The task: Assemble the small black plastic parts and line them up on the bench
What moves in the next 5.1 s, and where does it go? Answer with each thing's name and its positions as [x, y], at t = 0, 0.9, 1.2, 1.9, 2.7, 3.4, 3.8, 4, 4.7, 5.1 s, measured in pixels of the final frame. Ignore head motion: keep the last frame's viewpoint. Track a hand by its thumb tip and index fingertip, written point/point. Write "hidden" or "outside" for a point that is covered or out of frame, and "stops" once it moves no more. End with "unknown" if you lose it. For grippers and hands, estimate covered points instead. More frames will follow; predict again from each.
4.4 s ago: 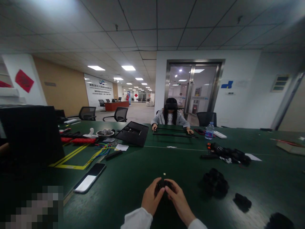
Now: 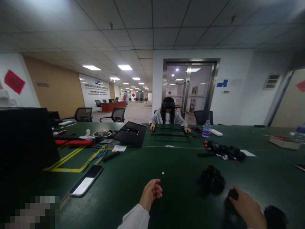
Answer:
black plastic ring cap: hidden [200, 186] [170, 188] [160, 187] [160, 188] [160, 190] [160, 187] [159, 187] [160, 185] [160, 187]
black plastic threaded fitting: hidden [203, 186] [175, 188] [165, 188] [165, 189] [164, 191] [164, 189] stops
left hand: [154, 179]/[160, 181] [156, 180]/[161, 181] [166, 195]/[163, 182] [161, 187]/[161, 182] [162, 186]/[161, 184] [161, 185]/[157, 193] [158, 187]/[160, 182] [160, 194]/[163, 181] [164, 190]/[161, 179] [164, 189]/[159, 190]

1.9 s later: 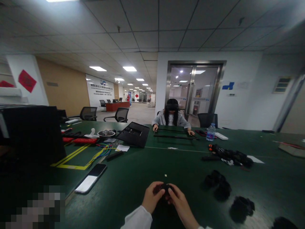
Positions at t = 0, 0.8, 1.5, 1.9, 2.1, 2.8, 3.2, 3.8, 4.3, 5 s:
left hand: [165, 190]/[164, 184] [165, 189]/[164, 187] [165, 188]/[161, 196] [161, 189]/[163, 184] [163, 196]/[166, 183] [167, 193]/[164, 181] [167, 191]/[163, 192] [166, 196]/[167, 184] [167, 193]/[165, 187] [167, 193]/[164, 193]
right hand: [170, 189]/[167, 185] [169, 193]/[167, 185] [169, 195]/[166, 188] [171, 192]/[169, 187] stops

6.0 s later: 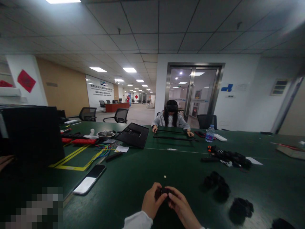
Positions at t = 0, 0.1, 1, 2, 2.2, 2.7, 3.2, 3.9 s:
left hand: [165, 194]/[163, 190] [165, 195]/[163, 190] [166, 197]/[165, 184] [165, 197]/[165, 185] [165, 194]/[164, 193] [166, 196]/[165, 186] [165, 194]/[165, 187] [165, 193]/[163, 191]

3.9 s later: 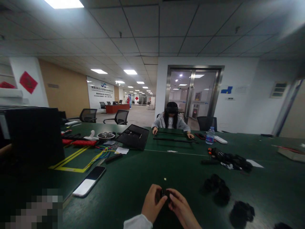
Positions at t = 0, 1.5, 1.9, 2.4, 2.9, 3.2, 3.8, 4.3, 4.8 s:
left hand: [165, 196]/[163, 193] [165, 195]/[164, 192] [163, 201]/[166, 187] [163, 193]/[162, 199] [166, 200]/[166, 187] [165, 197]/[164, 187] [166, 197]/[163, 197] [166, 199]/[166, 188] [165, 200]/[165, 188]

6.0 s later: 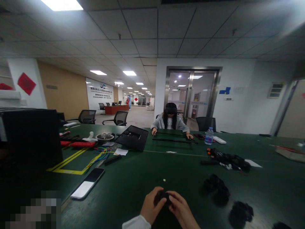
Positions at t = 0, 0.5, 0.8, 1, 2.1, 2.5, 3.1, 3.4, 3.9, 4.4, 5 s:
black plastic ring cap: [162, 197] [156, 194] [150, 191] [146, 188] [166, 196] hidden hidden hidden hidden hidden hidden
black plastic threaded fitting: [167, 198] [170, 195] [183, 192] [195, 192] [171, 205] hidden hidden hidden hidden hidden hidden
left hand: [165, 199]/[164, 191] [157, 187]/[158, 195] [147, 182]/[153, 193] [143, 179]/[150, 187] [164, 193]/[165, 192] [160, 190]/[162, 190] stops
right hand: [171, 197]/[168, 193] [175, 193]/[173, 190] [186, 188]/[181, 188] [195, 190]/[190, 187] [171, 202]/[168, 201] [202, 194]/[204, 199] [215, 189]/[219, 189] [212, 192]/[216, 191] [215, 193]/[218, 189] [203, 194]/[202, 184] [206, 194]/[202, 189]

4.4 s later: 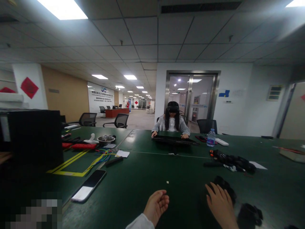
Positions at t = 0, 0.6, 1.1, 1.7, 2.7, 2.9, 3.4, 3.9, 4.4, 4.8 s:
black plastic fitting with cap: [211, 189] [212, 190] [173, 201] [171, 199] [171, 202] [172, 201] [171, 203] [172, 200] [171, 201] [171, 205]
left hand: [162, 190]/[165, 191] [163, 190]/[164, 191] [173, 207]/[168, 187] [170, 203]/[170, 196] [173, 202]/[171, 193] [175, 209]/[172, 195] [175, 203]/[168, 208] [174, 208]/[172, 195] [174, 206]/[172, 198] [171, 197]/[169, 207]
right hand: [209, 196]/[207, 186] [211, 196]/[207, 191] [178, 201]/[175, 197] [176, 202]/[173, 193] [175, 198]/[172, 199] [176, 197]/[173, 196] [175, 201]/[173, 200] [176, 198]/[174, 197] [176, 199]/[173, 197] [175, 205]/[172, 195]

